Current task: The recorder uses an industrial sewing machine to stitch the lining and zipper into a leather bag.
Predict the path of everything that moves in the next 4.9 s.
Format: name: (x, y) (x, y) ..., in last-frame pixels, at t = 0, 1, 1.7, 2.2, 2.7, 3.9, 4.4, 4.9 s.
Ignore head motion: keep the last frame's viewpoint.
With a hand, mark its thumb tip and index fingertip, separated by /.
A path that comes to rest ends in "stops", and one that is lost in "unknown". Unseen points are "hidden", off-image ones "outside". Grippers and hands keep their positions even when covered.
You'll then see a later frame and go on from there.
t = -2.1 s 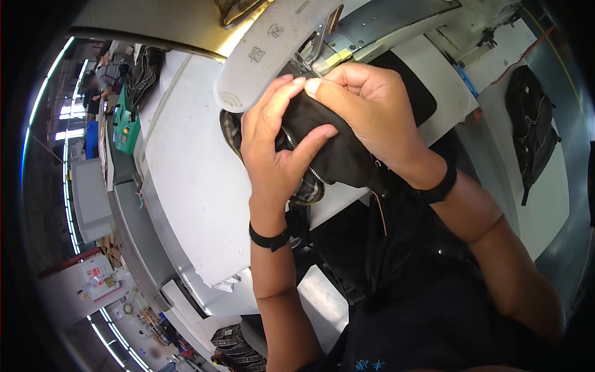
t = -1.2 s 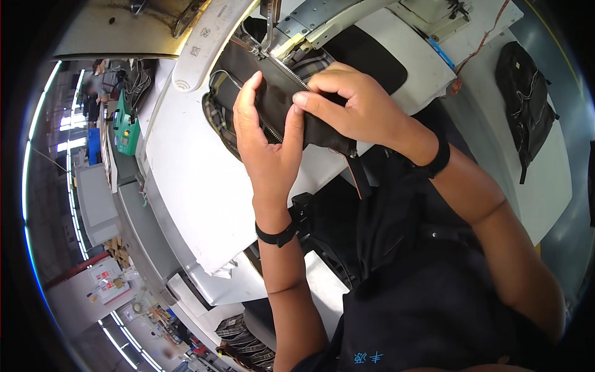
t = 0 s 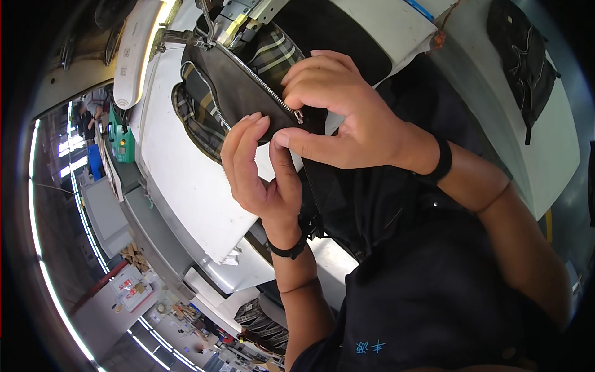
dark leather bag with zipper and plaid lining: (246, 98) (248, 90) (248, 90) (244, 84) (221, 65) (224, 54) (220, 58) (222, 62)
left hand: (277, 135)/(262, 120) (270, 110)/(238, 71) (281, 101)/(247, 68) (266, 84)/(235, 56) (250, 76)/(238, 66) (245, 88)/(218, 66) (247, 87)/(227, 72) (255, 79)/(234, 64)
right hand: (288, 142)/(295, 111) (284, 131)/(298, 125) (284, 117)/(292, 114) (269, 95)/(275, 93) (253, 79)/(260, 77) (229, 55)/(254, 71) (266, 56)/(266, 61) (274, 52)/(266, 49)

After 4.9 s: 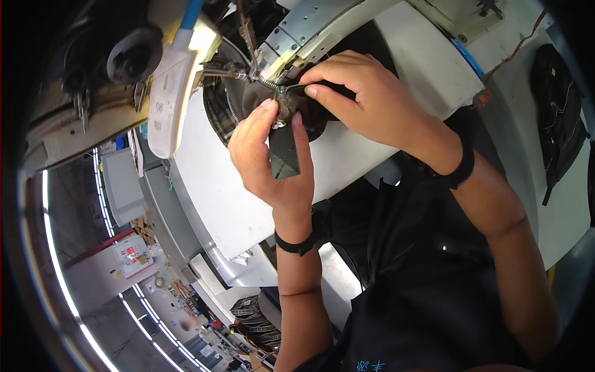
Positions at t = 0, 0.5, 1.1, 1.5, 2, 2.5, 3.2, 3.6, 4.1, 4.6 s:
dark leather bag with zipper and plaid lining: (262, 95) (262, 90) (261, 99) (257, 95) (253, 90) (276, 106) (282, 93) (292, 93) (302, 94) (304, 98)
left hand: (293, 117)/(274, 104) (308, 110)/(284, 101) (292, 120)/(265, 111) (297, 122)/(266, 105) (288, 112)/(255, 96) (214, 126)/(230, 107) (267, 103)/(263, 97) (288, 114)/(270, 94) (294, 109)/(275, 96) (292, 111)/(277, 95)
right hand: (315, 93)/(308, 86) (324, 89)/(315, 73) (308, 87)/(315, 80) (307, 81)/(316, 79) (297, 73)/(307, 71) (319, 87)/(323, 80) (310, 73)/(317, 73) (293, 63)/(299, 57) (289, 50)/(295, 51) (283, 65)/(290, 54)

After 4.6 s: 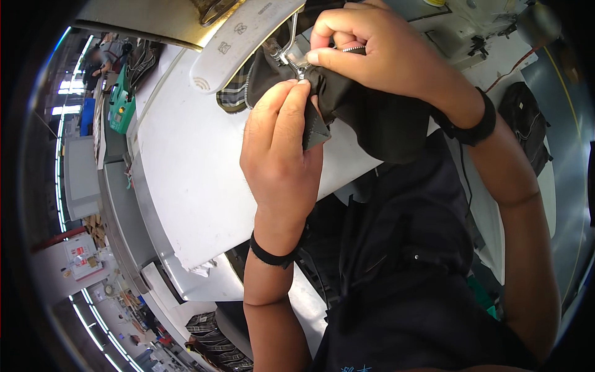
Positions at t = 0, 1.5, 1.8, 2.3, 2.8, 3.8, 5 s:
dark leather bag with zipper and plaid lining: (330, 91) (330, 84) (326, 85) (332, 75) (328, 74) (337, 77) (339, 71)
left hand: (309, 103)/(306, 82) (295, 117)/(294, 80) (288, 119)/(289, 79) (305, 103)/(296, 72) (309, 108)/(293, 71) (298, 72)/(283, 73) (297, 65)/(282, 65)
right hand: (323, 55)/(328, 49) (325, 53)/(333, 52) (320, 52)/(326, 52) (313, 50)/(325, 46) (311, 44)/(323, 45) (317, 45)/(327, 43) (312, 35)/(324, 37)

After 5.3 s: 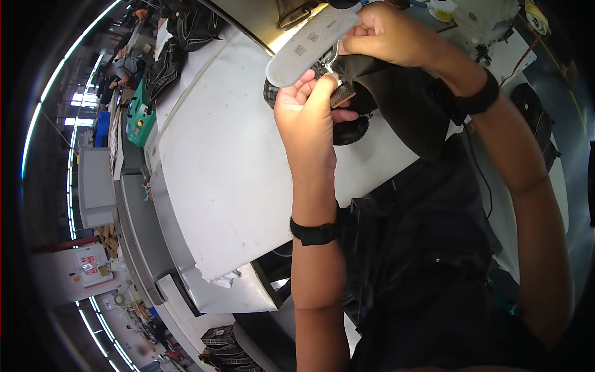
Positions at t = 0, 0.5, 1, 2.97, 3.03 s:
dark leather bag with zipper and plaid lining: (367, 82) (369, 83) (366, 81) (346, 110) (346, 109)
left hand: (333, 71)/(315, 72) (329, 76)/(316, 75) (337, 72)/(317, 71) (324, 89)/(308, 76) (324, 88)/(308, 77)
right hand: (344, 48)/(357, 48) (342, 50)/(354, 53) (341, 52)/(354, 53) (357, 79)/(369, 90) (358, 79)/(369, 91)

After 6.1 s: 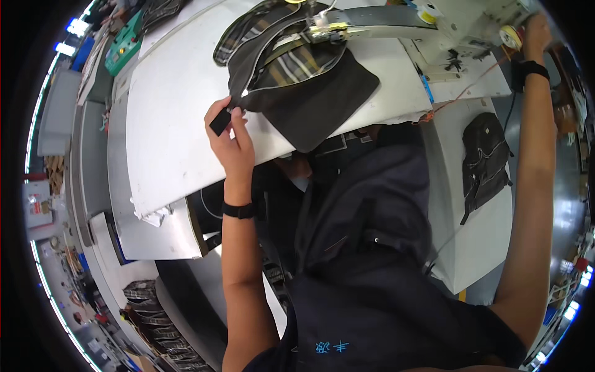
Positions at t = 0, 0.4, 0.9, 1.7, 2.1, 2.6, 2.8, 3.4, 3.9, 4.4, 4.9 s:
dark leather bag with zipper and plaid lining: (293, 76) (256, 97) (256, 94) (256, 94) (248, 99) (251, 97) (256, 94) (206, 139) (202, 140) (204, 212) (221, 201)
blue thread snips: (426, 86) (426, 86) (383, 75) (371, 84) (277, 93) (290, 104) (376, 80) (384, 79) (385, 84) stops
left hand: (201, 146)/(191, 137) (218, 138)/(202, 129) (224, 138)/(207, 131) (226, 135)/(212, 127) (226, 137)/(213, 129) (226, 137)/(213, 129) (226, 134)/(210, 123) (150, 192)/(156, 185) (144, 186)/(160, 181) (88, 170)/(104, 173) (101, 141)/(116, 146)

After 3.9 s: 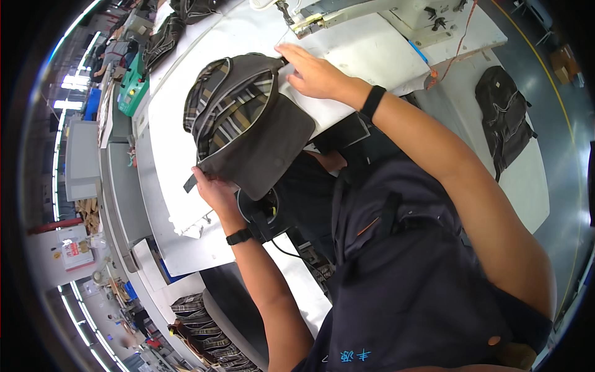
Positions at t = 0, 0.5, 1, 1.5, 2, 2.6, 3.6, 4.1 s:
dark leather bag with zipper and plaid lining: (246, 121) (247, 182) (263, 171) (264, 167) (263, 165) (258, 172) (269, 172) (266, 167)
left hand: (195, 168)/(210, 162) (139, 158)/(155, 160) (150, 133)/(164, 136) (166, 121)/(181, 125) (196, 134)/(176, 131) (245, 194)/(238, 175) (254, 184)/(234, 168) (219, 145)/(207, 136)
right hand: (289, 74)/(281, 53) (330, 181)/(355, 177) (347, 171)/(364, 181) (345, 163)/(359, 184) (348, 193)/(359, 207) (325, 242)/(351, 233) (291, 143)/(282, 138) (282, 147)/(276, 139)

